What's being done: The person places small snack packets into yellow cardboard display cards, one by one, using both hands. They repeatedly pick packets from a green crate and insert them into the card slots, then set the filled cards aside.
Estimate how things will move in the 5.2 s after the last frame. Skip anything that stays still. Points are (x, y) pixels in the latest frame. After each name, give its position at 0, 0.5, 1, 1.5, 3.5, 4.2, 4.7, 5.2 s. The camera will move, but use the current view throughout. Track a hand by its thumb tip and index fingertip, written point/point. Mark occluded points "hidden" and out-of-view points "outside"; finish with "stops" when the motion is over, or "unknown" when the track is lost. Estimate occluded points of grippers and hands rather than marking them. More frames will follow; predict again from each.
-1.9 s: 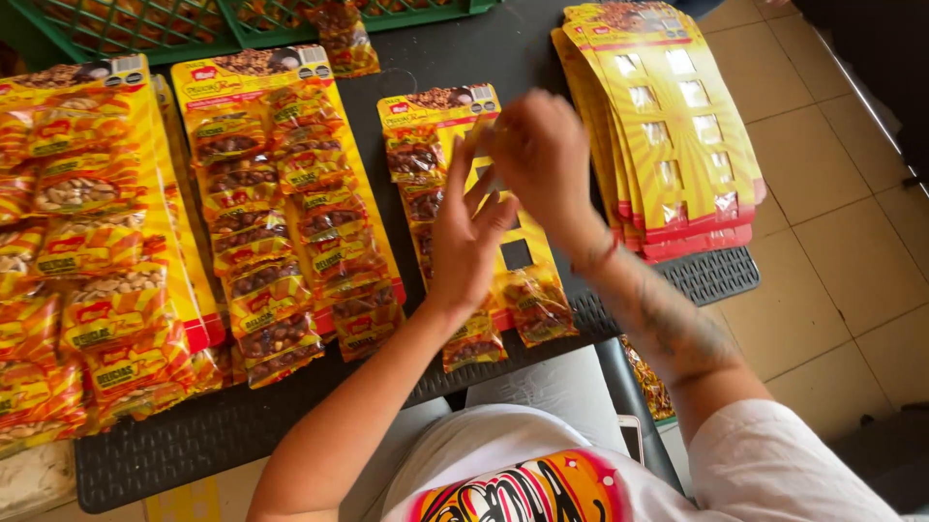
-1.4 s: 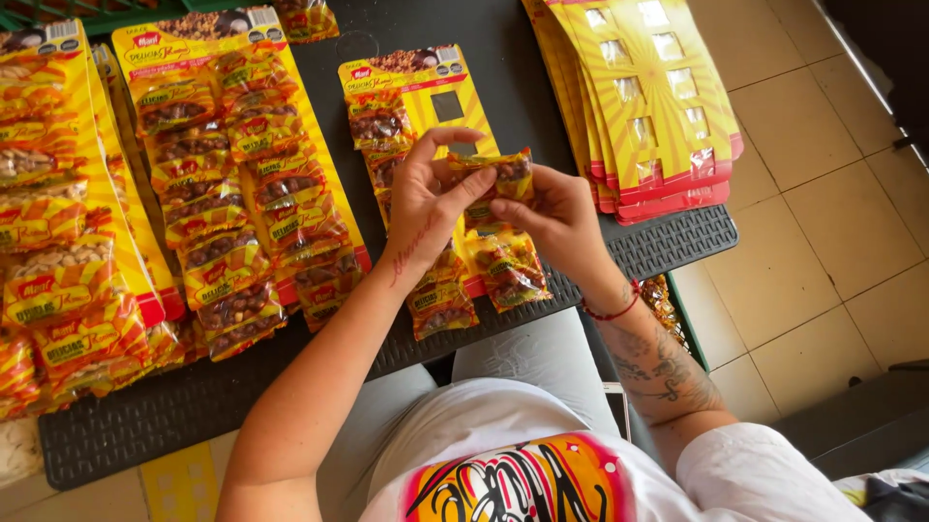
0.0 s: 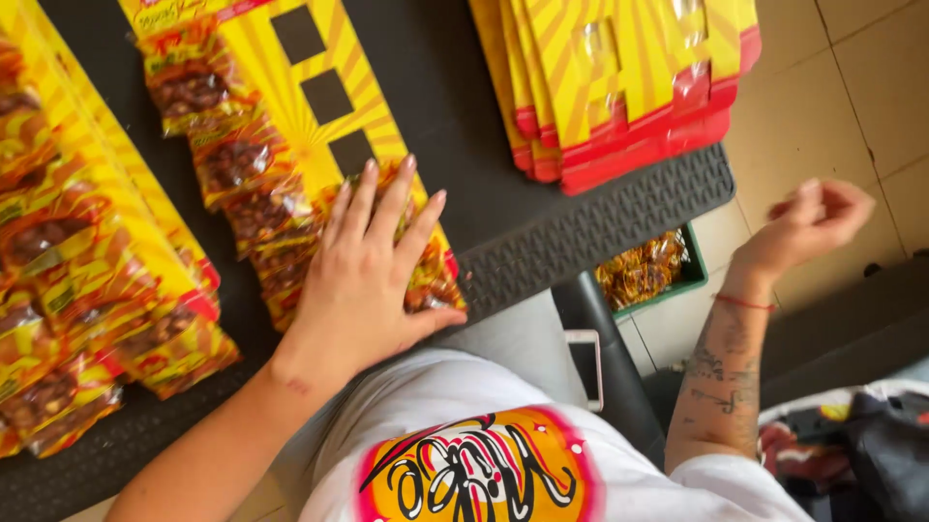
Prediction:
small orange snack packet: (411, 232) (420, 216) (407, 211) (399, 210) (322, 261) stops
handful of orange snack packets: hidden hidden (615, 217) (645, 231) outside hidden hidden hidden
small orange snack packet: hidden hidden hidden hidden hidden (361, 123) (287, 158) (378, 202)
clear plastic strip: hidden hidden hidden hidden hidden (291, 19) (28, 69) (249, 229)
left hand: (466, 318)/(444, 194) (454, 287)/(462, 179) (462, 292)/(441, 194) (449, 302)/(447, 190) (256, 434)/(276, 380) (335, 194)/(321, 139) (123, 204)/(151, 158) (250, 251)/(248, 252)
right hand: (804, 190)/(811, 195) (659, 195)/(645, 187) (590, 237)/(637, 233) (627, 239)/(653, 243) outside outside (219, 258)/(241, 151) (284, 258)/(286, 229)

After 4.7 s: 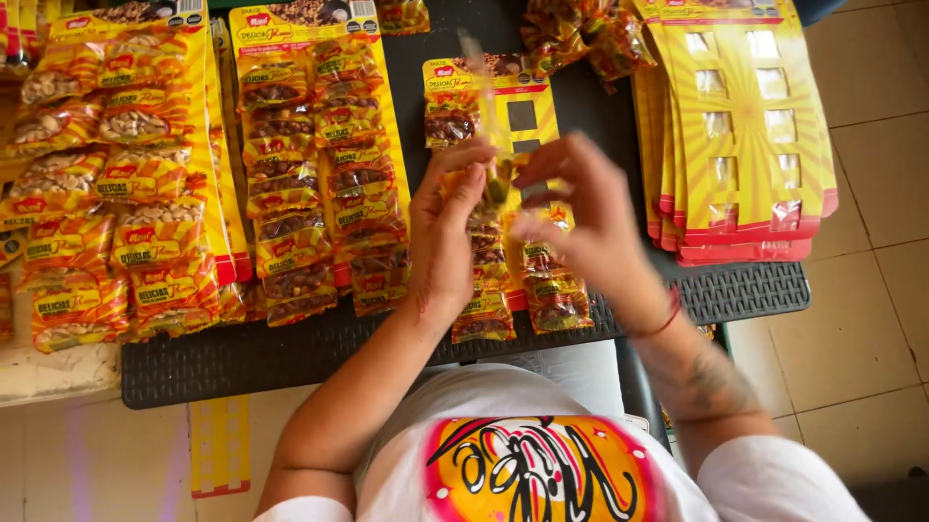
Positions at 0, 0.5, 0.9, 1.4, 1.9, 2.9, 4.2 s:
small orange snack packet: (493, 186) (539, 233) (613, 209) (581, 255) (559, 259) (564, 274) (539, 208)
clear plastic strip: (480, 90) (522, 203) (402, 215) hidden hidden hidden hidden
left hand: (480, 165)/(491, 149) (525, 213)/(520, 215) (456, 211)/(468, 211) (489, 270)/(497, 231) (525, 262)/(523, 250) (551, 319)/(523, 275) (368, 343)/(382, 368)
right hand: (509, 211)/(533, 160) (526, 229)/(535, 212) (659, 189)/(646, 197) (611, 216)/(614, 212) (597, 226)/(607, 228) (578, 239)/(573, 231) (575, 73)/(551, 66)

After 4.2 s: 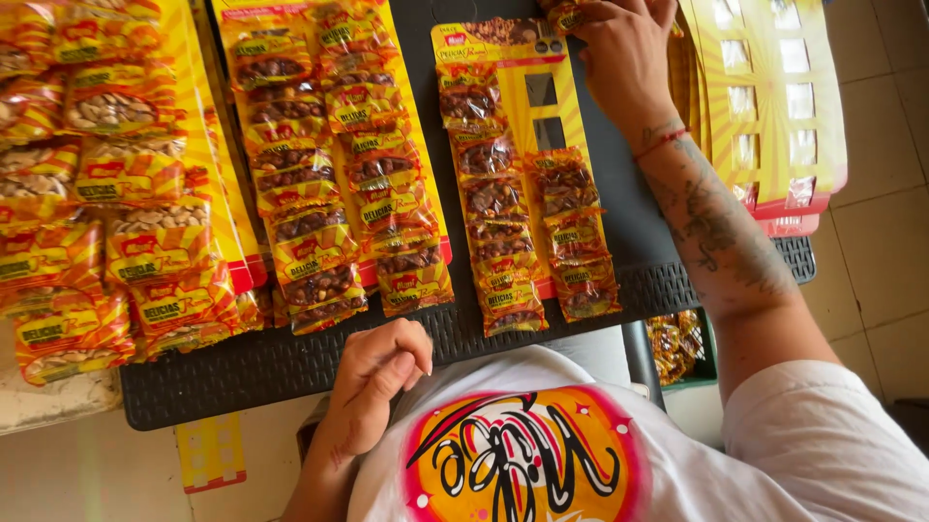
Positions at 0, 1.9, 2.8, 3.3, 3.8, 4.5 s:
small orange snack packet: (578, 17) (555, 148) stops
small orange snack packet: hidden (627, 48) (572, 191) (541, 96) stops
left hand: (411, 352)/(423, 375) (500, 376)/(493, 320) (502, 260)/(493, 253) (377, 333)/(378, 346) (437, 370)/(429, 378) (511, 356)/(478, 274)
right hand: (590, 42)/(565, 33) (635, 80)/(677, 5) (596, 164)/(603, 167) (555, 62)/(559, 52) (511, 40)/(533, 28) (604, 199)/(631, 166)

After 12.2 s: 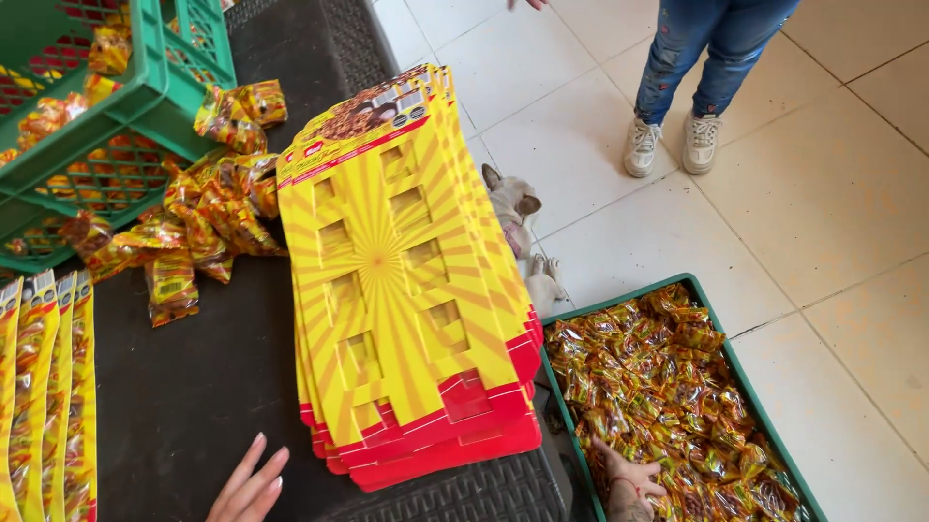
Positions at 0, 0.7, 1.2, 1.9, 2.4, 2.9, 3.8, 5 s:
handful of orange snack packets: (617, 435) (681, 470) outside (118, 355) stops
empty yellow display card: (399, 261) (399, 261) (399, 261) (394, 276) (491, 263) (447, 255) (406, 281) hidden
left hand: outside/(285, 482) outside/(276, 491) outside outside outside outside (355, 249)/(284, 197) outside/(164, 425)
right hand: (608, 433)/(661, 475) (656, 473)/(692, 482) outside (271, 184)/(290, 132) (439, 106)/(446, 103) (354, 106)/(363, 68) (348, 133)/(329, 105) unknown

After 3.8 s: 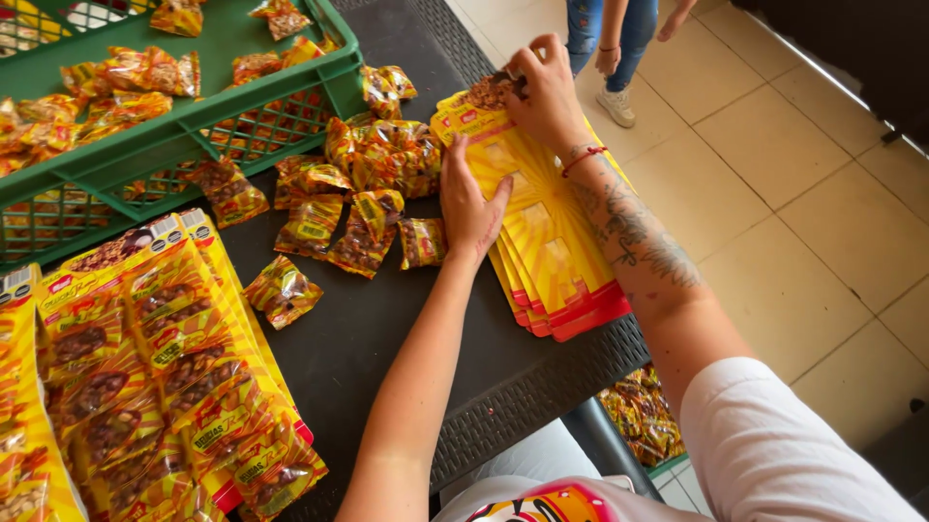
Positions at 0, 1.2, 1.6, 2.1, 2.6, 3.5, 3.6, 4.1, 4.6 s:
empty yellow display card: (549, 196) hidden (380, 415) (370, 418) (347, 399) (337, 419) stops
small orange snack packet: hidden hidden hidden (313, 219) (399, 297) outside outside (403, 516) outside
small orange snack packet: hidden hidden hidden hidden hidden hidden hidden (423, 260) (373, 480)
left hand: (509, 175)/(462, 133) (500, 282)/(539, 231) (395, 473)/(328, 423) (448, 512)/(404, 438) (421, 452)/(395, 410) outside/(373, 515) (371, 504)/(371, 496) outside/(408, 465) (378, 485)/(372, 470)

